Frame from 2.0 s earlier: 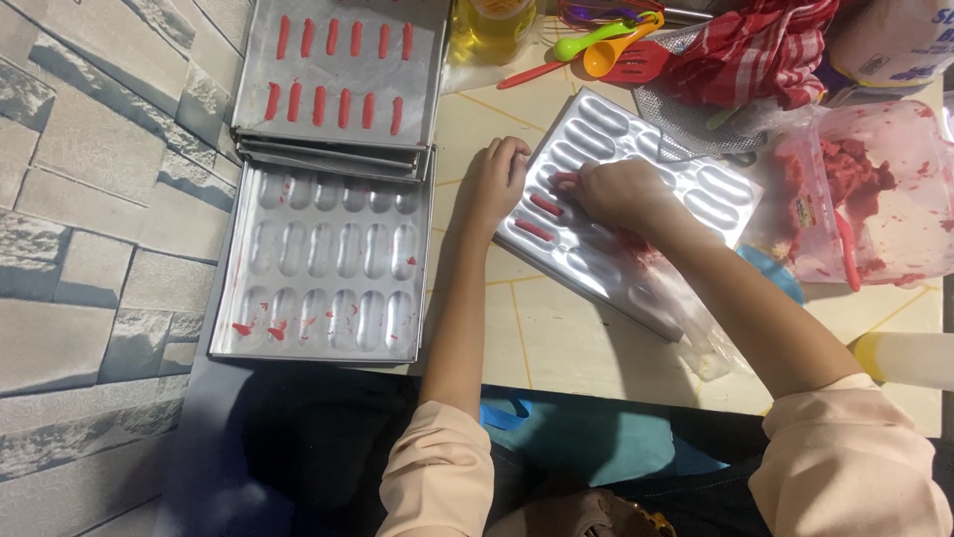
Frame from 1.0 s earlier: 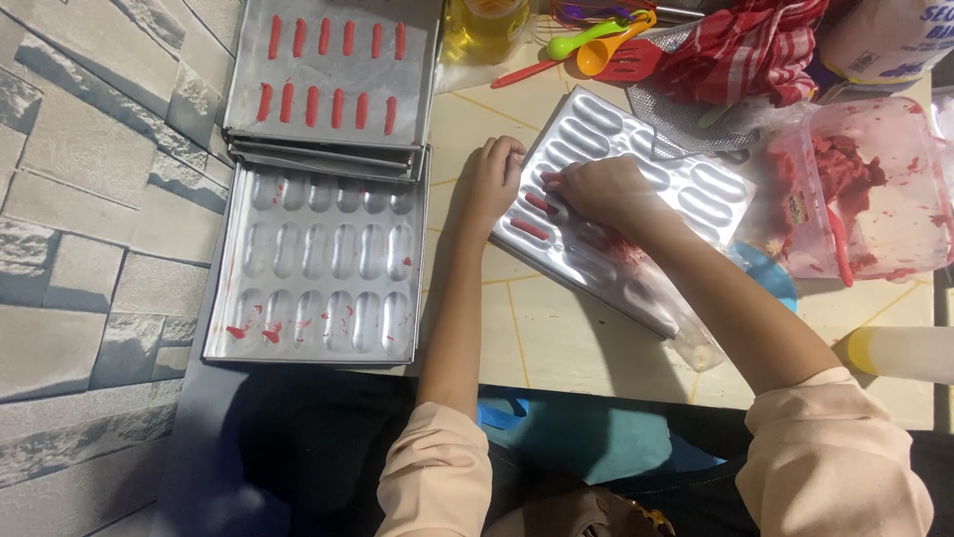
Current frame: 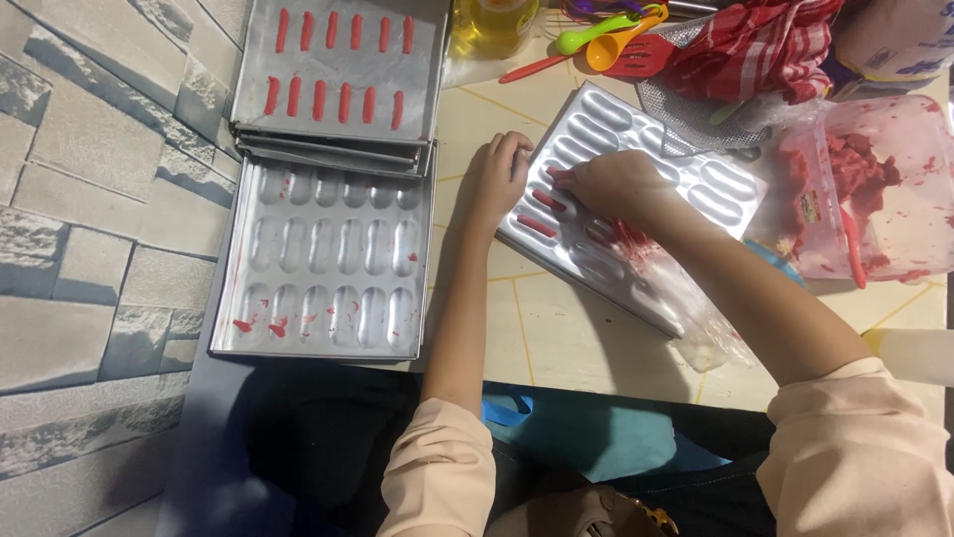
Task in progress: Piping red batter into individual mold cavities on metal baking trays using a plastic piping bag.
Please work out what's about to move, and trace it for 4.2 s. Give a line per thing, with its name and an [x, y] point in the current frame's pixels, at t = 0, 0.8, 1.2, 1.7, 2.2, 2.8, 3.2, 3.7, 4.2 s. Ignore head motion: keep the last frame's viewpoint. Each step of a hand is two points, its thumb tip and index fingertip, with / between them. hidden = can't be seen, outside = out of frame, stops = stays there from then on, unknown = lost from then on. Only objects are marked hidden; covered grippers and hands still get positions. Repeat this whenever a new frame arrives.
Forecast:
clear plastic piping bag with red batter: [644, 251] [645, 253] [647, 253] [649, 253] [655, 254] [661, 253] [667, 251] [685, 238] [664, 258]
right hand: [549, 185]/[582, 189] [554, 185]/[588, 199] [554, 189]/[594, 207] [569, 191]/[614, 214] [572, 191]/[615, 213] [580, 194]/[618, 211] [585, 194]/[619, 213] [630, 170]/[639, 190] [622, 189]/[633, 189]

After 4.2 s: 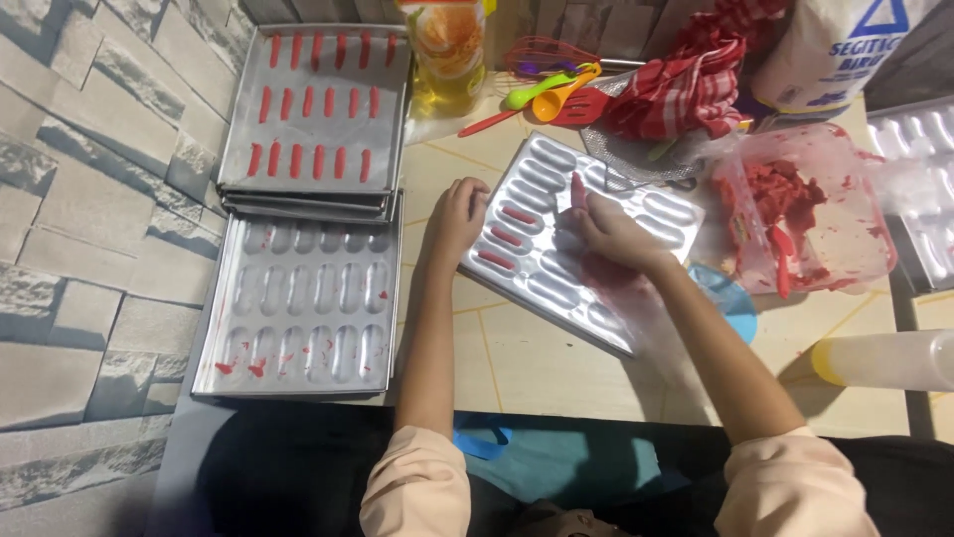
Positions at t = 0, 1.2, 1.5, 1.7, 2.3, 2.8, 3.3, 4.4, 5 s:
clear plastic piping bag with red batter: [620, 277] [611, 277] [608, 282] [608, 283] [609, 273] [603, 266] stops
right hand: [572, 219]/[584, 218] [579, 213]/[562, 214] [586, 216]/[570, 213] [591, 213]/[587, 215] [557, 202]/[571, 208] [534, 199]/[560, 196] [536, 194]/[556, 192] [536, 196]/[553, 199] [540, 198]/[558, 199]

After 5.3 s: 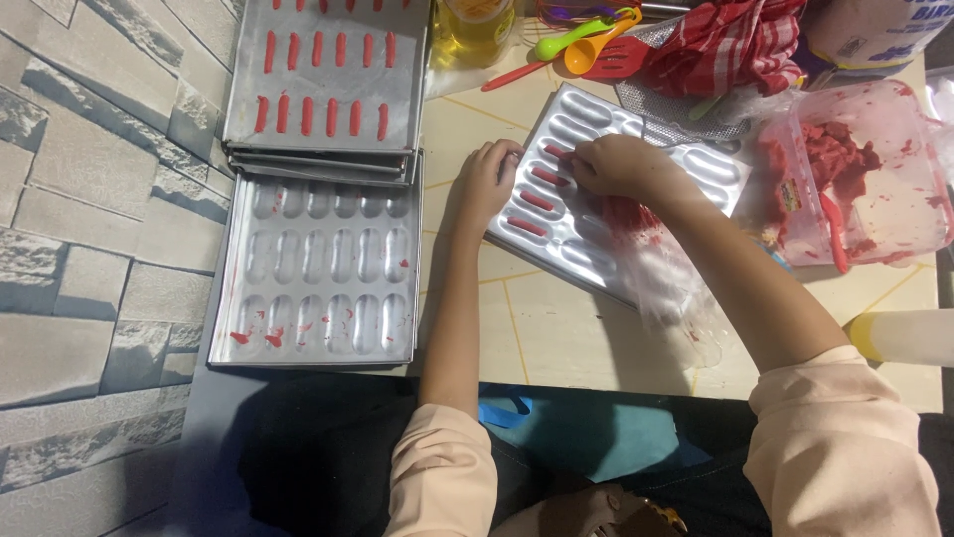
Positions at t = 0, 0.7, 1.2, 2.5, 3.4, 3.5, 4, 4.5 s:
clear plastic piping bag with red batter: [641, 233] [644, 235] [648, 236] [653, 224] [639, 214] stops
right hand: [575, 164]/[591, 168] [582, 171]/[598, 171] [585, 169]/[602, 174] [616, 138]/[618, 139] [585, 134]/[592, 135] stops

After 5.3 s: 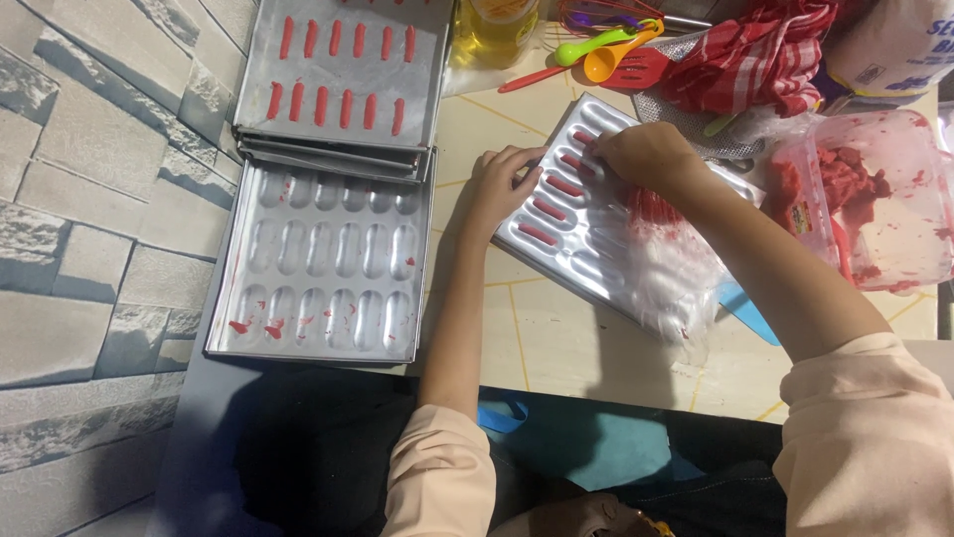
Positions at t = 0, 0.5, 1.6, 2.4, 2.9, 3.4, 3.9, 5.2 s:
clear plastic piping bag with red batter: [659, 227] [663, 231] [665, 234] [677, 257] [654, 265] stops
right hand: [602, 151]/[611, 149] [613, 174]/[612, 156] [615, 173]/[622, 160] [663, 201]/[682, 181] [659, 198]/[695, 179] [674, 197]/[693, 187] [678, 187]/[687, 196] [709, 203]/[692, 194]

